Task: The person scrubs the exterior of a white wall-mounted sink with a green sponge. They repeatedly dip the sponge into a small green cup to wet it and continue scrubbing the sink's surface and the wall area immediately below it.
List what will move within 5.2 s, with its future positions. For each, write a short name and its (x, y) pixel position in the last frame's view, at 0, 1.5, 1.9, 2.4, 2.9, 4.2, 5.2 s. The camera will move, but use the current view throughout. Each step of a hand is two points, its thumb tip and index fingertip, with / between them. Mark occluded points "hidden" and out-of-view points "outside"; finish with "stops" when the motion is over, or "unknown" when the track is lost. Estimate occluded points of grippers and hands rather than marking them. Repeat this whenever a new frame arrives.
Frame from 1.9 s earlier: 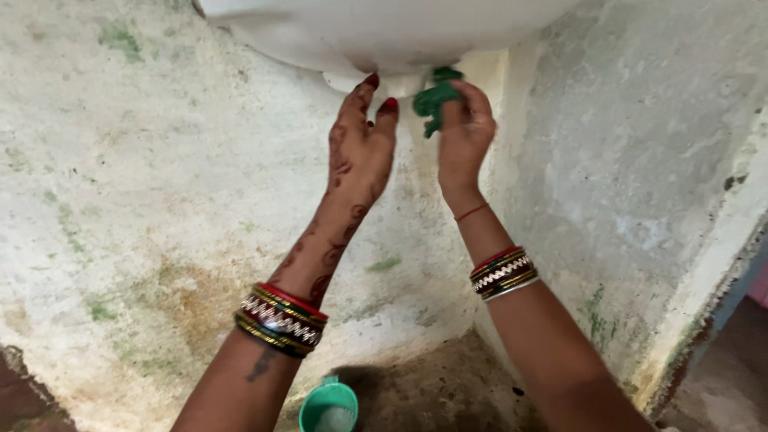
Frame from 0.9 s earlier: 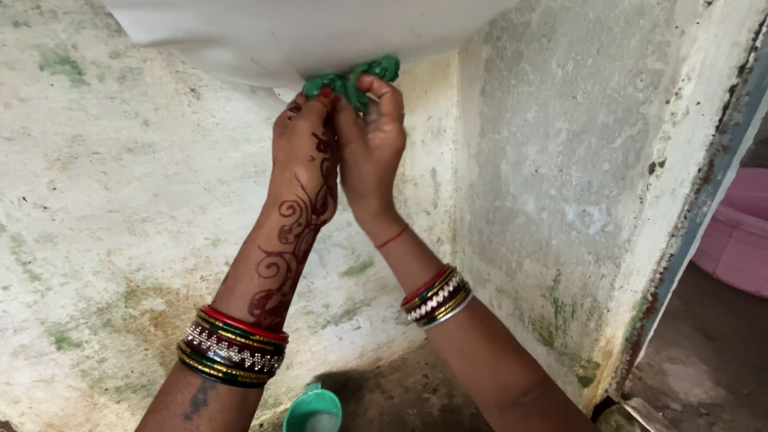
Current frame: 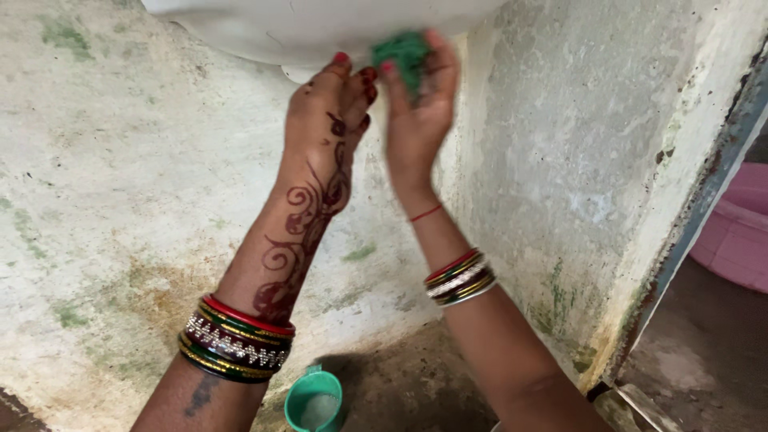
green scrubbing sponge: (402, 56) outside outside (506, 5) (487, 18) (395, 73) (511, 28)
left hand: (337, 66)/(351, 66) (321, 65)/(328, 59) (279, 49)/(316, 57) (291, 50)/(312, 72) (308, 49)/(319, 67) (324, 82)/(329, 86) (401, 80)/(399, 81)
right hand: (382, 66)/(420, 28) outside (336, 14)/outside (506, 2)/outside (498, 19)/outside (401, 74)/(405, 63) (526, 27)/(534, 13)

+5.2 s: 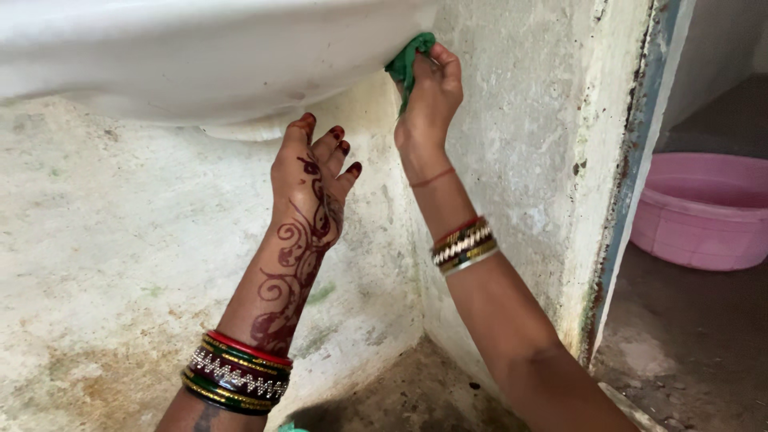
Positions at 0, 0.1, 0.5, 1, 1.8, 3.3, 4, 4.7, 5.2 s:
green scrubbing sponge: (408, 60) (411, 54) (438, 28) (426, 29) (353, 65) (303, 103) (256, 127) (209, 141) (301, 134)
left hand: (302, 121)/(309, 120) (306, 122)/(312, 121) (290, 123)/(299, 122) (263, 122)/(273, 126) (201, 135)/(223, 135) (165, 153)/(195, 149) (159, 176)/(191, 171) (158, 186)/(188, 182) (193, 160)/(224, 157)
right hand: (421, 57)/(426, 45) (419, 55)/(426, 36) (451, 17)/(445, 3) (438, 19)/(441, 4) (356, 63)/(363, 42) (294, 105)/(301, 89) (254, 149)/(240, 140) (214, 159)/(201, 150) (309, 126)/(299, 108)

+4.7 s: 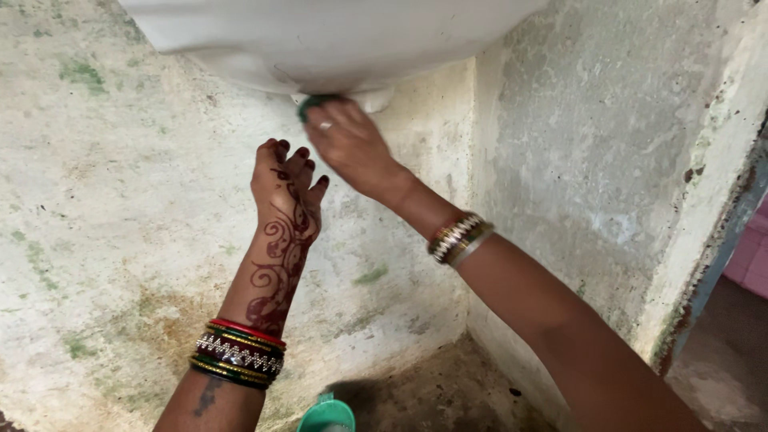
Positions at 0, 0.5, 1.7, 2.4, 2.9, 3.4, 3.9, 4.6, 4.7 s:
green scrubbing sponge: (317, 106) (393, 109) (423, 85) (292, 89) (246, 83) (271, 91) (301, 98) (260, 86) (255, 82)
left hand: (269, 143)/(288, 144) (306, 121)/(325, 123) (317, 108)/(327, 107) (299, 94)/(273, 61) (215, 76)/(202, 41) (272, 91)/(270, 79) (293, 104)/(289, 88) (262, 90)/(242, 75) (262, 89)/(241, 74)
right hand: (318, 123)/(308, 114) (402, 101)/(395, 83) (432, 83)/(436, 66) (361, 110)/(351, 98) (363, 112)/(361, 106) (367, 110)/(366, 108) (369, 114)/(364, 107) stops

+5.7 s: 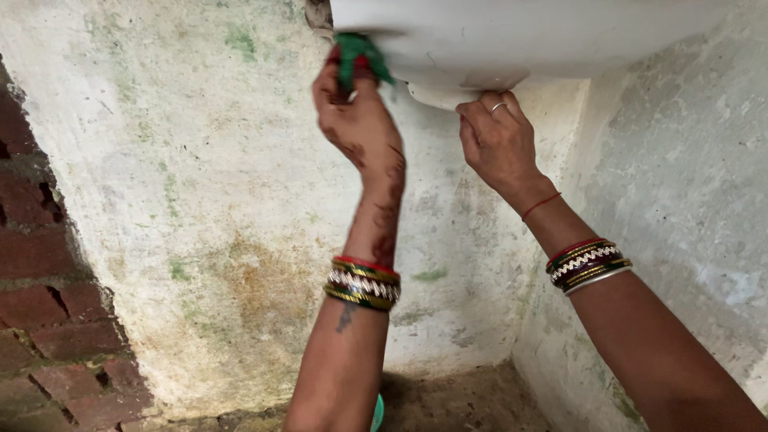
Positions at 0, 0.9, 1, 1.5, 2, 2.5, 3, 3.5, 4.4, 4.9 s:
green scrubbing sponge: (360, 59) (354, 64) (363, 68) (392, 87) (431, 75) (467, 48) (481, 37) (411, 16) (502, 60) (496, 68)
left hand: (356, 60)/(341, 46) (348, 68)/(343, 63) (360, 74)/(357, 69) (392, 89)/(377, 82) (434, 77)/(416, 65) (454, 78)/(450, 35) (465, 63)/(452, 20) (413, 38)/(404, 2) (451, 96)/(446, 52) (432, 99)/(435, 72)
right hand: (465, 116)/(461, 111) (463, 117)/(458, 109) (463, 116)/(457, 111) (465, 120)/(460, 114) (461, 117)/(463, 113) (460, 124)/(459, 95) (462, 126)/(463, 116) (450, 120)/(448, 113) (509, 68)/(512, 51) (503, 68)/(500, 51)

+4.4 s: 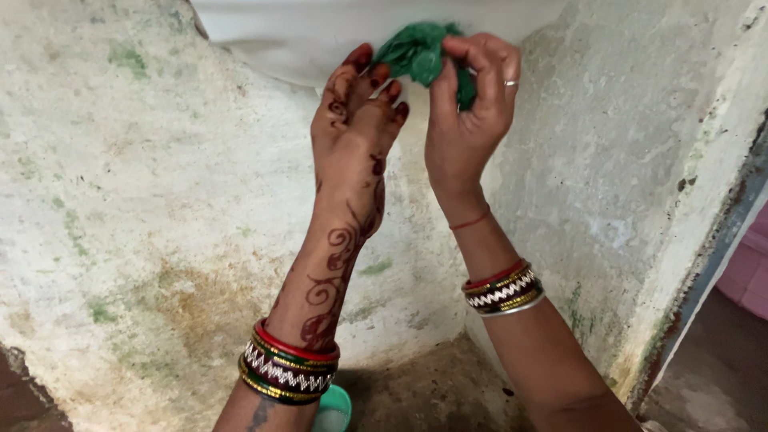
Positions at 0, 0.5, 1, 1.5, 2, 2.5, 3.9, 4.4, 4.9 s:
green scrubbing sponge: (425, 55) (422, 63) (416, 60) (490, 52) (451, 68) (508, 76) (547, 58) (470, 94) (438, 106)
left hand: (377, 98)/(366, 51) (358, 104)/(360, 73) (351, 102)/(359, 76) (338, 97)/(356, 77) (309, 96)/(342, 82) (356, 101)/(380, 95) (404, 118)/(417, 113) (372, 107)/(392, 109) (338, 107)/(363, 107)
right hand: (434, 62)/(433, 45) (429, 62)/(423, 44) (421, 63)/(416, 43) (473, 50)/(509, 15) (446, 73)/(452, 47) (508, 79)/(524, 57) (554, 58)/(564, 34) (468, 92)/(480, 80) (422, 112)/(450, 88)

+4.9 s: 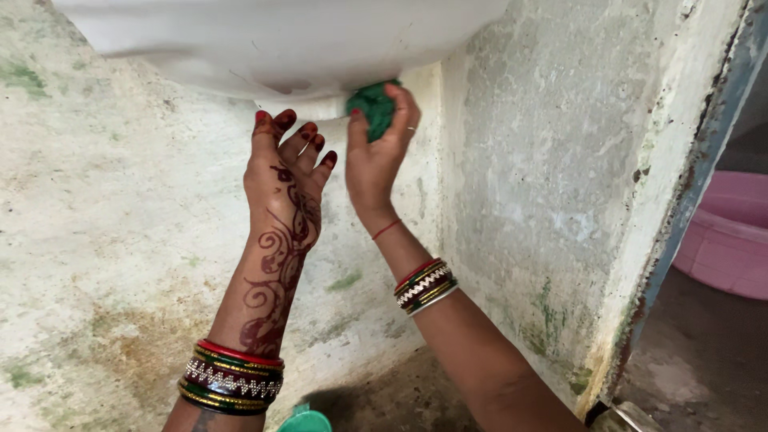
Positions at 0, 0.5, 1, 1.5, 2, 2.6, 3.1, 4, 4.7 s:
green scrubbing sponge: (373, 107) (370, 114) (397, 92) (401, 93) (315, 111) (323, 106) (291, 93) (408, 63) (404, 54)
left hand: (259, 115)/(293, 114) (265, 113)/(288, 112) (351, 124)/(310, 93) (326, 155)/(308, 119) (276, 172)/(255, 128) (263, 173)/(242, 120) (281, 195)/(267, 155) (289, 196)/(277, 157) (293, 197)/(282, 160)
right hand: (358, 114)/(383, 87) (363, 115)/(370, 100) (400, 90)/(412, 79) (406, 89)/(419, 84) (323, 111)/(339, 102) (335, 99)/(343, 88) (301, 92)/(311, 75) (419, 56)/(434, 48) (412, 51)/(424, 37)

